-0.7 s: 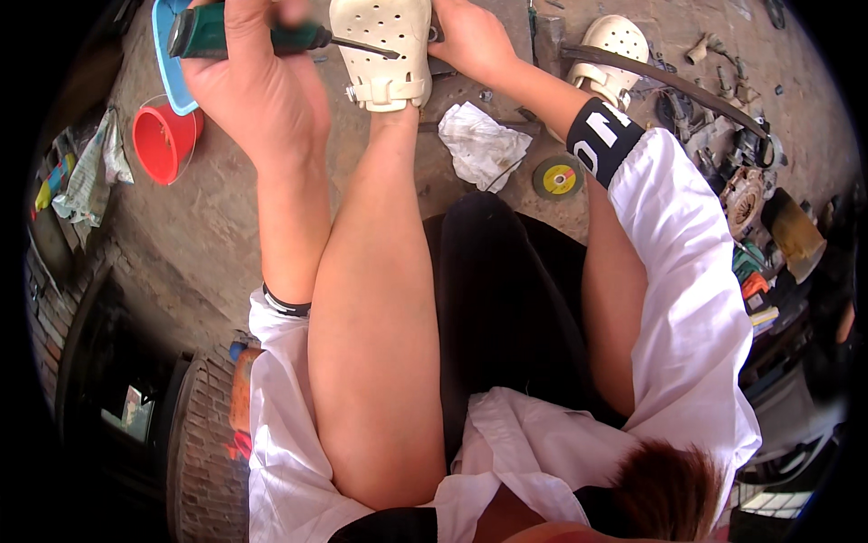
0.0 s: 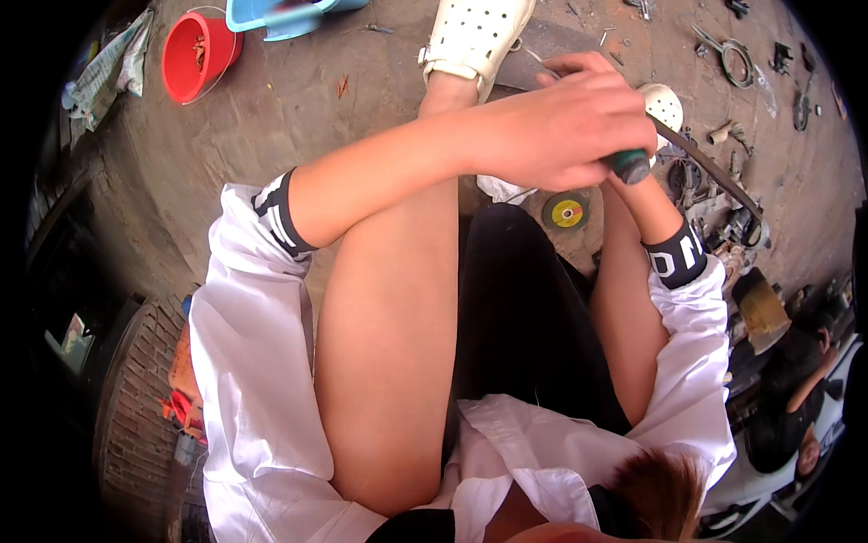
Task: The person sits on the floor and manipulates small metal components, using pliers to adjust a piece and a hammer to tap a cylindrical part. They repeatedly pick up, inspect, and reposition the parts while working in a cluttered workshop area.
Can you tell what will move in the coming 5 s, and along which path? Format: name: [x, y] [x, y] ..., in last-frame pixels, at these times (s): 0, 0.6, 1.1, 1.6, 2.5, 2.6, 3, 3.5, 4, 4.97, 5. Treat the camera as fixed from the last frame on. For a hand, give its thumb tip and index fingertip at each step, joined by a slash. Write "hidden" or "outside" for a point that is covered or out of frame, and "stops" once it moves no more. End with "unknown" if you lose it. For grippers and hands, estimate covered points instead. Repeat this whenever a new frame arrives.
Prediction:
green-handled screwdriver: [604, 138] [593, 111] [586, 104] [559, 52] [489, 16] [503, 18] [531, 20] [520, 9] [562, 28] [507, 1] [508, 2]
long-handled sledgehammer: [674, 138] [674, 138] [674, 138] [674, 138] [667, 144] [672, 145] [667, 148] [639, 141] [748, 136] [700, 125] [700, 126]
left hand: [603, 165]/[636, 145] [633, 143]/[633, 121] [630, 131]/[613, 111] [614, 54]/[587, 44] [541, 21]/[515, 33] [557, 26]/[530, 37] [586, 34]/[554, 31] [582, 21]/[551, 24] [606, 54]/[574, 45] [571, 9]/[541, 19] [568, 8]/[539, 17]
right hand: [536, 85]/[555, 65] [524, 61]/[538, 56] [523, 65]/[539, 55] [561, 69]/[570, 46] [608, 112]/[635, 113] [610, 112]/[638, 120] [619, 121]/[650, 128] [592, 110]/[621, 115] [731, 139]/[710, 121] [693, 120]/[670, 150] [693, 120]/[671, 149]

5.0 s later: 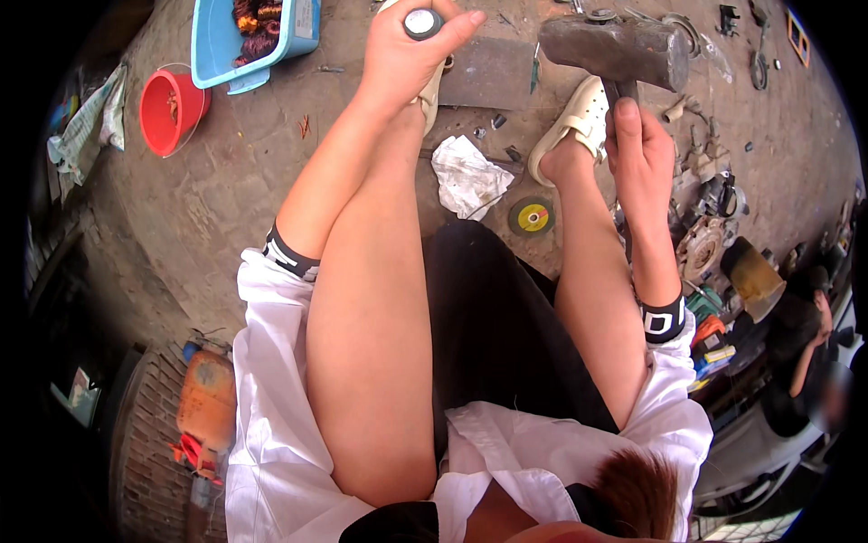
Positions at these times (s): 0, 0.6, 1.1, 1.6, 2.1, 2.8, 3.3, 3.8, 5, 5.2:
green-handled screwdriver: [425, 29] [426, 29] [461, 40] [425, 28] [425, 51] [429, 55] [431, 57] [436, 51] [445, 57] [416, 44]
long-handled sledgehammer: [623, 102] [615, 99] [626, 100] [614, 121] [623, 114] [624, 132] stops
small metal cylinder: [449, 62] [449, 62] [449, 62] [449, 62] [449, 62] [478, 107] [497, 140] [514, 120] [527, 84] [508, 71]
left hand: [481, 21]/[454, 36] [476, 22]/[453, 37] [516, 49]/[487, 54] [478, 11]/[458, 16] [435, 8]/[420, 28] [440, 12]/[425, 30] [441, 15]/[426, 32] [485, 47]/[467, 60] [500, 74]/[503, 41] [475, 40]/[469, 14]
right hand: [622, 99]/[609, 134] [613, 97]/[603, 132] [626, 103]/[615, 130] [585, 99]/[607, 98] [575, 96]/[605, 94] [482, 201]/[485, 189] [496, 116]/[500, 150] [518, 116]/[512, 135] [521, 101]/[532, 75] [500, 81]/[511, 59]

